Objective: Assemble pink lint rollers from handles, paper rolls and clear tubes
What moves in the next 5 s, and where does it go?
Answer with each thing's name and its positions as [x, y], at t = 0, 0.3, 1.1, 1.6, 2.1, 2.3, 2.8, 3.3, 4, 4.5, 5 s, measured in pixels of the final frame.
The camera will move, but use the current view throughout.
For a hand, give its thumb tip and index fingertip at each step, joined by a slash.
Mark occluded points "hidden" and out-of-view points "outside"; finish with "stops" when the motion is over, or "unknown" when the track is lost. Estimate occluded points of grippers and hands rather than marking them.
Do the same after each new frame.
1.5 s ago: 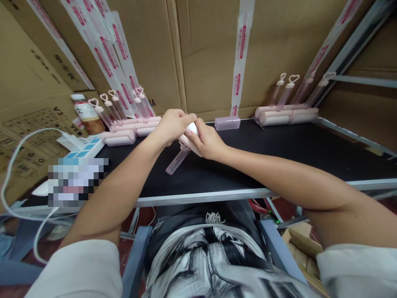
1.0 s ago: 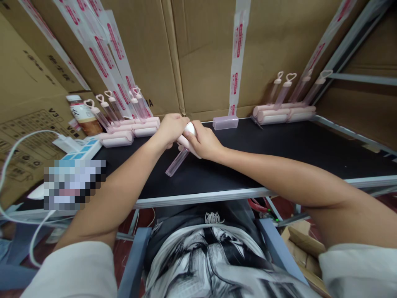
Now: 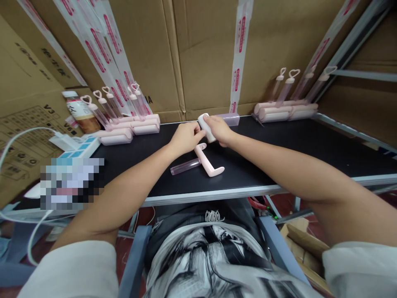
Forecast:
white paper roll: [207, 128] [208, 127] [208, 131] [211, 125] [212, 121] [213, 120] [208, 115] [207, 112] [210, 107] [210, 115] [239, 103]
round pink end cap: hidden [200, 120] [199, 130] [193, 122] [192, 139] stops
round pink end cap: hidden hidden hidden hidden hidden hidden [200, 127] [197, 122] [194, 118] [209, 125] [224, 132]
left hand: [203, 132]/[197, 137] [193, 124]/[195, 118] [196, 136]/[202, 126] [194, 131]/[193, 119] [193, 142]/[192, 139] [194, 142]/[191, 143] [201, 133]/[201, 122] [196, 128]/[199, 117] [192, 123]/[194, 113] [192, 130]/[198, 127] [187, 132]/[194, 133]
right hand: [200, 111]/[205, 124] [199, 122]/[201, 126] [201, 136]/[201, 135] [202, 116]/[204, 122] [205, 106]/[207, 113] [208, 106]/[209, 109] [209, 102]/[213, 106] [209, 102]/[215, 106] [214, 91]/[214, 103] [213, 100]/[214, 110] [244, 89]/[240, 99]

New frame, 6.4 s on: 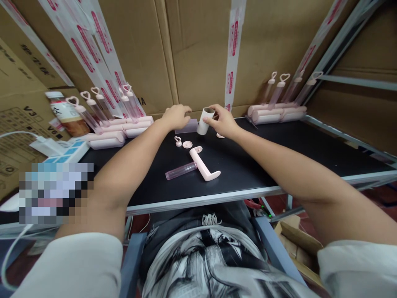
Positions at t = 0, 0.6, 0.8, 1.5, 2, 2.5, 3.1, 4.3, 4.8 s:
white paper roll: [205, 121] [162, 113] [161, 116] stops
pink roller bracket: [203, 167] [203, 167] [203, 167] [203, 167] [203, 167] [203, 167] [203, 167] [205, 150] [198, 123]
clear pink handle tube: [181, 171] [181, 171] [181, 171] [181, 171] [181, 171] [181, 171] [181, 171] [191, 150] [185, 125]
pink heart-loop cap: [178, 142] [178, 142] [178, 142] [178, 141] [177, 140] [168, 133] [167, 133] [171, 132] [171, 132]
round pink end cap: [187, 144] [187, 144] [187, 144] [188, 144] [183, 134] stops
round pink end cap: [220, 136] [220, 134] [216, 135] [192, 134] stops
left hand: [190, 121]/[193, 111] [165, 114]/[156, 102] [165, 118]/[158, 106] [189, 143]/[188, 141] [183, 137]/[182, 131] [168, 133]/[165, 134] [168, 133]/[165, 133] [197, 158]/[191, 157] [197, 132]/[191, 128]
right hand: [201, 117]/[206, 112] [219, 136]/[219, 130] [215, 137]/[214, 135] [198, 136]/[193, 138] [198, 133]/[190, 133] [196, 135]/[190, 136] [194, 134]/[193, 128] [199, 121]/[206, 129] [194, 123]/[191, 123]

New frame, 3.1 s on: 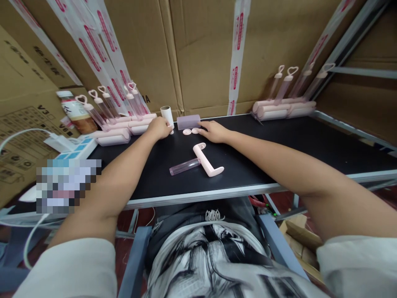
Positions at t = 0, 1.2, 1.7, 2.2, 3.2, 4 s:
pink roller bracket: [206, 163] [209, 147] [202, 120] [199, 113] [206, 113] [193, 118]
clear pink handle tube: [184, 167] [195, 147] [189, 122] [186, 119] [165, 124] hidden
left hand: [172, 130]/[169, 130] [200, 155]/[194, 154] [201, 128]/[194, 125] [205, 122]/[198, 113] [168, 121]/[163, 120] [183, 125]/[184, 117]
right hand: [197, 131]/[196, 126] [202, 118]/[210, 126] [198, 120]/[195, 120] [198, 115]/[191, 116] [207, 116]/[210, 119] [203, 121]/[200, 116]

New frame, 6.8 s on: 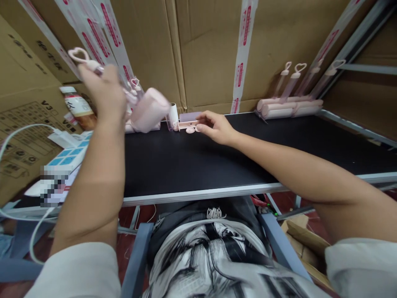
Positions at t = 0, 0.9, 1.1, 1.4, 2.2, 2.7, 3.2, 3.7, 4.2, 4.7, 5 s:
translucent purple roller cover: [151, 112] [223, 111] [221, 116] [219, 118] hidden hidden hidden hidden hidden hidden [225, 116]
white paper roll: [152, 113] [184, 116] [185, 119] [193, 122] [223, 113] [226, 111] [225, 114] [224, 114] [220, 116] [211, 119] [204, 130]
pink roller bracket: [142, 104] [178, 107] [181, 110] [187, 115] [213, 114] [216, 112] [218, 116] [217, 116] [212, 116] [203, 118] [197, 129]
clear pink handle tube: [115, 82] [157, 88] [161, 89] [169, 96] [198, 117] [197, 118] [202, 124] [201, 125] [198, 125] [185, 142] [174, 155]
pink heart-loop cap: [84, 60] [137, 69] [144, 68] [151, 75] hidden hidden [183, 138] [181, 142] [182, 145] stops
left hand: [109, 65]/[98, 67] [168, 83]/[161, 95] [175, 86]/[166, 97] [182, 90]/[174, 100] [192, 120]/[191, 119] [194, 122]/[193, 116] [181, 142]/[186, 140] [177, 146]/[180, 144] [177, 148]/[183, 145] [207, 128]/[205, 115] [202, 129]/[201, 124]
right hand: [194, 129]/[196, 122] [224, 120]/[225, 103] [222, 122]/[222, 110] [215, 116]/[215, 104] [211, 110]/[215, 102] [213, 110]/[217, 99] [214, 115]/[218, 105] [213, 116]/[218, 106] [209, 118]/[214, 107] [197, 130]/[198, 115] [191, 142]/[192, 127]

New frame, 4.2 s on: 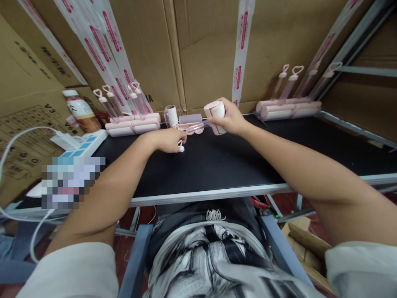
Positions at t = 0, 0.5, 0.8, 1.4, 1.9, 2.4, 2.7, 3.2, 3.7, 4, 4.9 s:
white paper roll: [218, 118] [209, 122] [202, 132] [195, 140] [204, 128] [213, 120] [214, 116] [207, 128] [205, 129] [214, 116] [215, 106]
pink roller bracket: [210, 118] [201, 121] [195, 131] [191, 151] [194, 149] [204, 164] [204, 160] stops
clear pink handle tube: [197, 127] [183, 143] [172, 156] [173, 163] [176, 160] [182, 171] [184, 168] stops
round pink end cap: hidden hidden hidden hidden hidden hidden hidden [201, 126] [198, 128] [200, 124] [198, 117]
left hand: [176, 150]/[182, 146] [205, 130]/[203, 117] [200, 131]/[199, 126] [194, 133]/[188, 129] [200, 130]/[190, 125] [203, 143]/[200, 141] [201, 126]/[200, 126] [197, 133]/[201, 124] [194, 133]/[201, 126] [199, 131]/[199, 122] [201, 123]/[200, 112]
right hand: [207, 120]/[212, 109] [195, 132]/[196, 117] [188, 144]/[190, 129] [184, 145]/[183, 138] [196, 121]/[199, 120] [206, 106]/[208, 110] [202, 112]/[207, 111] [198, 139]/[199, 130] [196, 140]/[196, 130] [208, 107]/[212, 107] [216, 91]/[219, 100]

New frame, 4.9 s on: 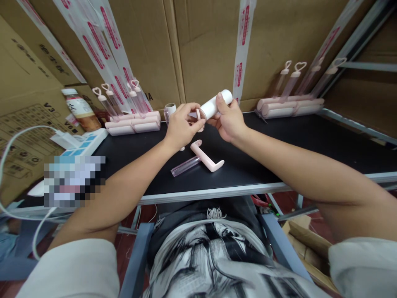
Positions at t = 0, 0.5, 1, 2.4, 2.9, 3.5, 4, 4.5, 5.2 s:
white paper roll: [216, 104] [213, 107] [212, 105] [213, 104] [248, 87] [241, 108] [244, 104] stops
round pink end cap: [198, 115] [196, 115] [194, 114] [196, 115] [197, 117] [190, 110] [197, 116] [190, 110] [227, 128]
round pink end cap: [203, 113] [200, 113] [199, 113] [199, 113] [200, 116] [193, 108] [201, 115] [218, 126] [217, 128]
left hand: [202, 122]/[200, 110] [198, 122]/[198, 110] [198, 120]/[195, 110] [198, 122]/[194, 112] [198, 124]/[194, 114] [195, 114]/[186, 106] [203, 109]/[193, 107] [196, 105]/[188, 110] [184, 146]/[179, 143]
right hand: [216, 89]/[220, 97] [212, 93]/[216, 103] [213, 89]/[217, 101] [214, 86]/[218, 99] [239, 95]/[252, 76] [241, 97]/[254, 86] [195, 127]/[201, 116] [218, 127]/[218, 126] [216, 125]/[223, 127]

